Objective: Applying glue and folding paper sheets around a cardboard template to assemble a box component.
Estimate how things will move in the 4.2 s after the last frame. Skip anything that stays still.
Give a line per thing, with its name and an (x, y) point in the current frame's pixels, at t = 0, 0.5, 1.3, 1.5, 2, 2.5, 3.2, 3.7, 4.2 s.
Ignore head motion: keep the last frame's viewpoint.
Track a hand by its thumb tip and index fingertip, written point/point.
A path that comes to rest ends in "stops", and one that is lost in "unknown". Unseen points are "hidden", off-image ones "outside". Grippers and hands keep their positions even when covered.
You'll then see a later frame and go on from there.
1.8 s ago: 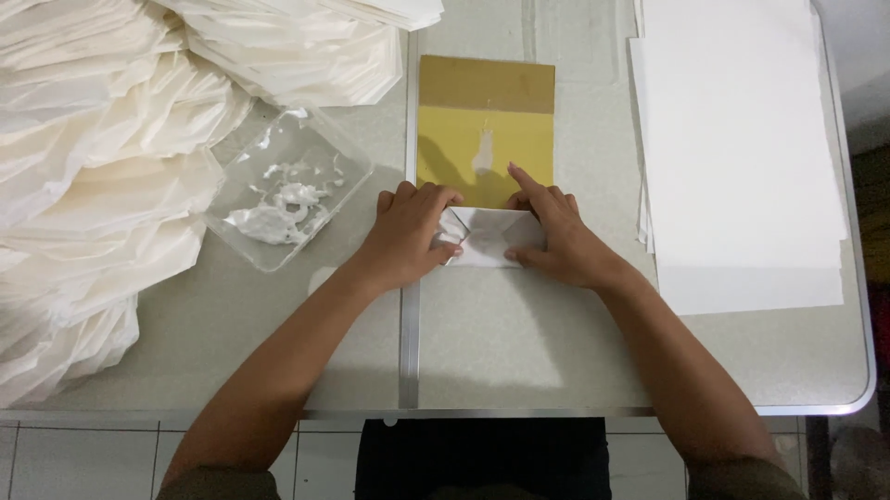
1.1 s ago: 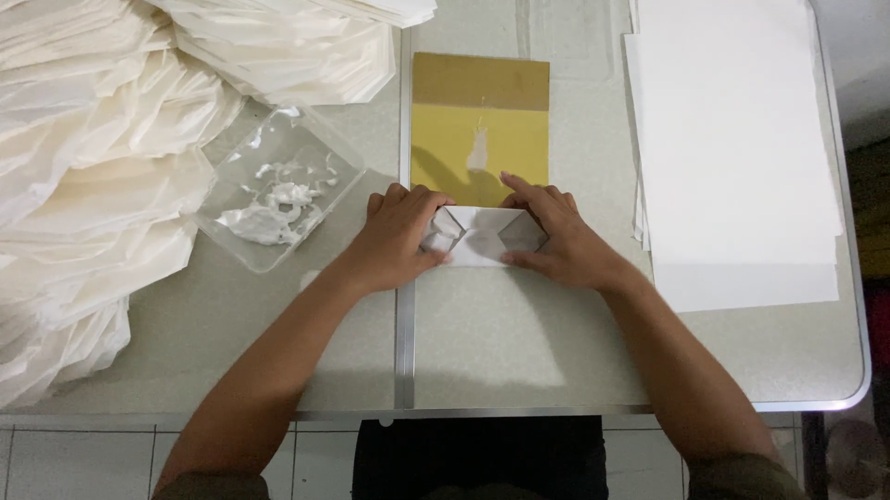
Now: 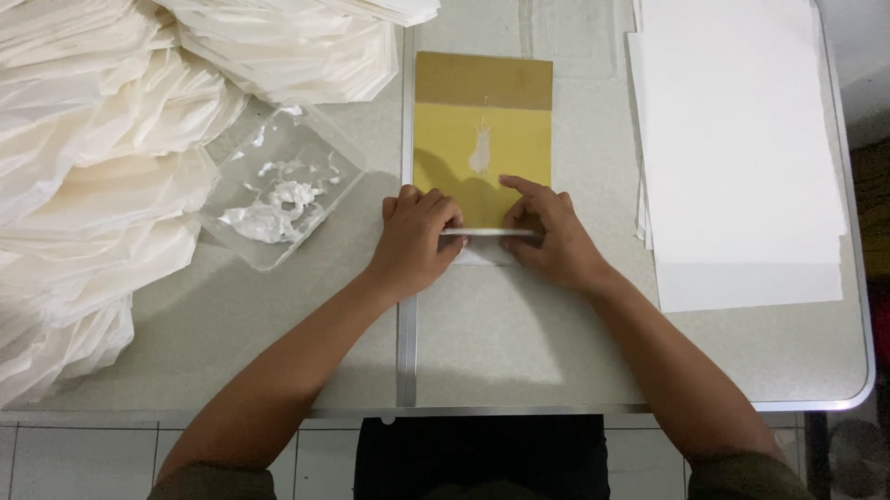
yellow cardboard template: (483, 144) (480, 149) (491, 158) (494, 158) (532, 148) (573, 131) (546, 175) (551, 173) (544, 181)
folded white paper bag: (483, 247) (485, 254) (485, 256) (487, 259) (499, 266) (462, 213) (420, 190) (426, 183) (420, 188)
left hand: (456, 243)/(454, 230) (467, 258)/(459, 240) (480, 262)/(455, 193) (479, 264)/(447, 182) (474, 257)/(475, 175) (451, 211)/(437, 207) (410, 190)/(409, 202) (417, 191)/(414, 212) (414, 194)/(407, 225)
right hand: (508, 246)/(503, 183) (508, 249)/(495, 194) (478, 270)/(516, 160) (487, 257)/(545, 143) (550, 202)/(681, 134) (565, 194)/(620, 149) (627, 158)/(751, 129) (635, 156)/(756, 130) (642, 147)/(751, 130)

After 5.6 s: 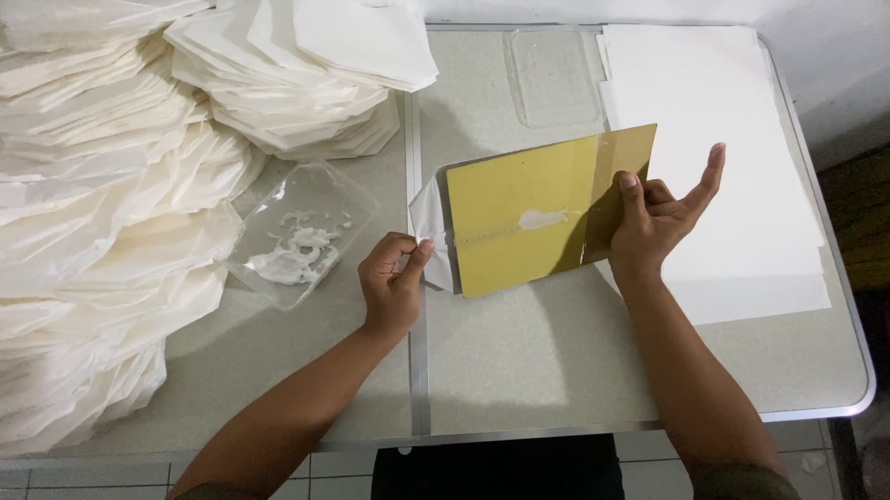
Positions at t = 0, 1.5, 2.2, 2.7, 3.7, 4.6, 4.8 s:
yellow cardboard template: (544, 212) (635, 173) (528, 224) (529, 248) (524, 282) (521, 318) (520, 321)
folded white paper bag: (434, 233) (413, 182) (515, 320) (511, 349) (522, 309) (551, 277) (547, 279)
left hand: (429, 240)/(428, 261) (329, 233)/(346, 254) (464, 278)/(474, 252) (462, 290)/(478, 271) (463, 291)/(477, 256) (490, 309)/(479, 253) (489, 310)/(478, 254)
right hand: (629, 169)/(731, 154) (733, 158)/(817, 153) (558, 222)/(593, 159) (549, 227)/(570, 166) (530, 267)/(503, 234) (484, 295)/(486, 218) (483, 276)/(496, 201)

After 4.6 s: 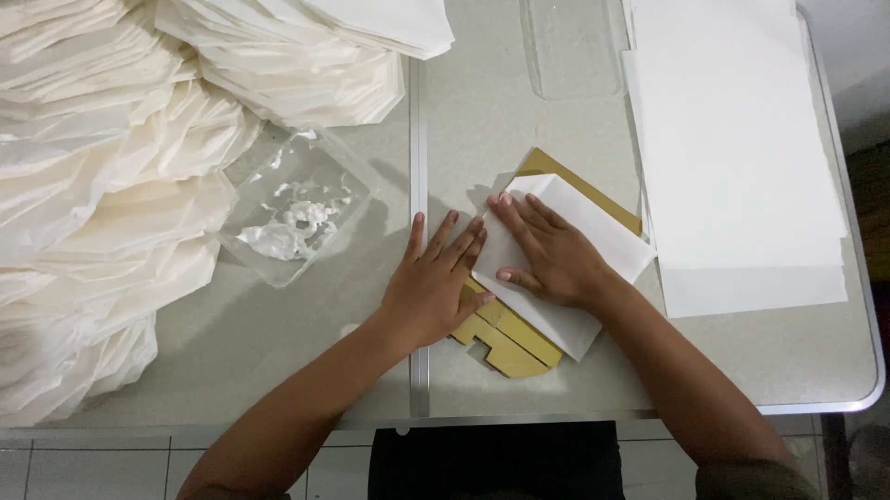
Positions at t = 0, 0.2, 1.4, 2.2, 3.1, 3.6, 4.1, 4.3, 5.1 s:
yellow cardboard template: (526, 303) (524, 306) (529, 265) (529, 265) (529, 265) (529, 265) (529, 265) (529, 265) (513, 245)
folded white paper bag: (563, 264) (560, 265) (539, 273) (430, 212) outside outside stops
white paper sheet: (734, 136) (734, 136) (734, 136) (734, 136) (734, 136) (734, 136) (734, 136) (734, 136) (685, 159)
left hand: (496, 293)/(487, 234) (495, 294)/(485, 236) (463, 241)/(454, 242) (341, 162)/(349, 152) outside outside (278, 72)/(286, 4) (508, 270)/(528, 233) (527, 276)/(508, 220)
right hand: (490, 279)/(495, 198) (490, 259)/(507, 179) (568, 207)/(623, 140) (587, 191)/(643, 137) (589, 195)/(634, 137) (592, 194)/(624, 138) (618, 180)/(666, 134) (628, 193)/(683, 136) (656, 196)/(680, 152)

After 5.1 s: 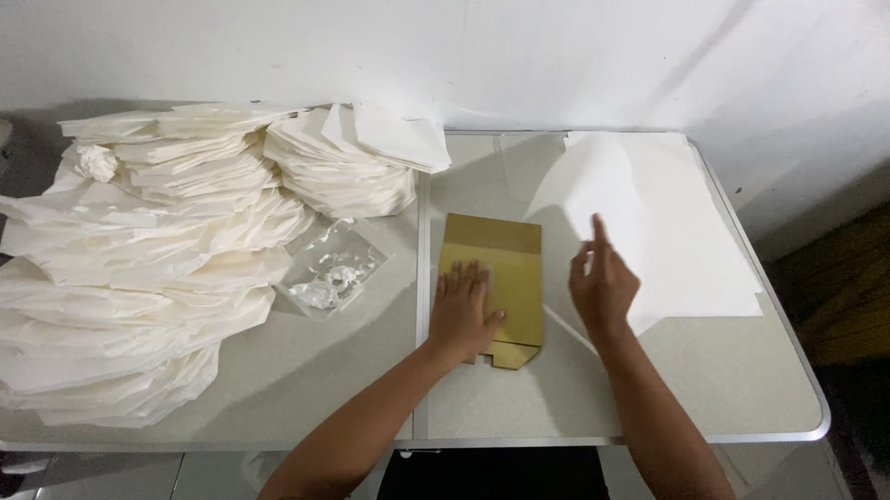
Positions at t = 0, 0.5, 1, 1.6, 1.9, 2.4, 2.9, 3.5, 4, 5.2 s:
yellow cardboard template: (491, 289) (488, 325) (488, 325) (488, 325) (488, 325) (489, 324) (488, 329) (488, 329) (498, 329) (543, 305)
white paper sheet: (612, 229) (497, 239) (489, 242) (459, 252) (436, 245) (441, 243) (442, 238) (443, 240) (431, 235) (469, 230)
left hand: (503, 312)/(487, 273) (490, 277)/(466, 236) (474, 283)/(404, 243) (436, 275)/(405, 258) (422, 274)/(407, 250) (436, 271)/(422, 249) (437, 277)/(423, 253) (435, 287)/(425, 265) (430, 287)/(422, 269) (452, 282)/(452, 316)
right hand: (591, 251)/(595, 217) (510, 291)/(503, 279) (493, 310)/(488, 279) (567, 273)/(598, 219) (541, 277)/(555, 226) (532, 273)/(535, 231) (590, 268)/(622, 213) (615, 258)/(639, 215) (621, 252)/(636, 216) (589, 258)/(632, 212)

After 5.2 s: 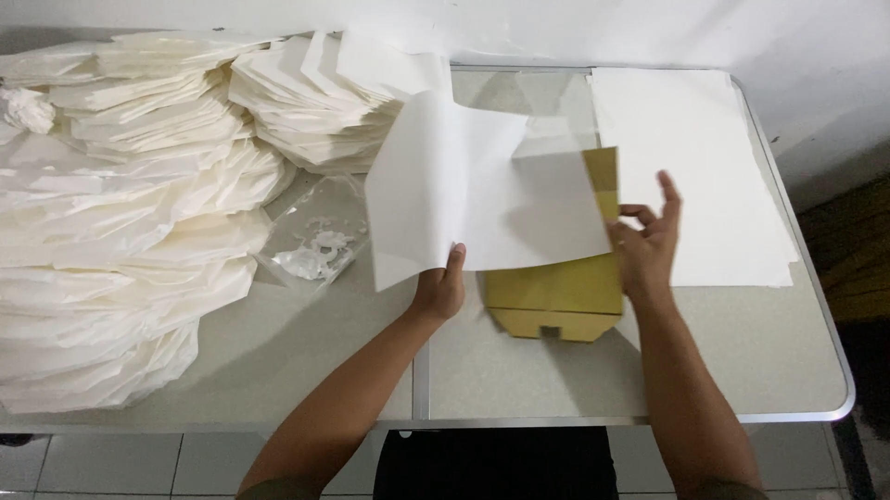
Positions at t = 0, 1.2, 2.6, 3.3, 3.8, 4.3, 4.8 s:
yellow cardboard template: (556, 278) (739, 178) (512, 251) (501, 238) stops
white paper sheet: (477, 194) (505, 217) (496, 283) (498, 276) stops
left hand: (457, 253)/(455, 288) (520, 316)/(493, 306) (504, 316)/(476, 237) (494, 328)/(489, 253) stops
right hand: (614, 228)/(670, 175) (787, 233)/(846, 235) (577, 242)/(576, 198) (568, 244)/(575, 201) (567, 250)/(556, 208) (565, 255)/(545, 216) (566, 259)/(543, 219)

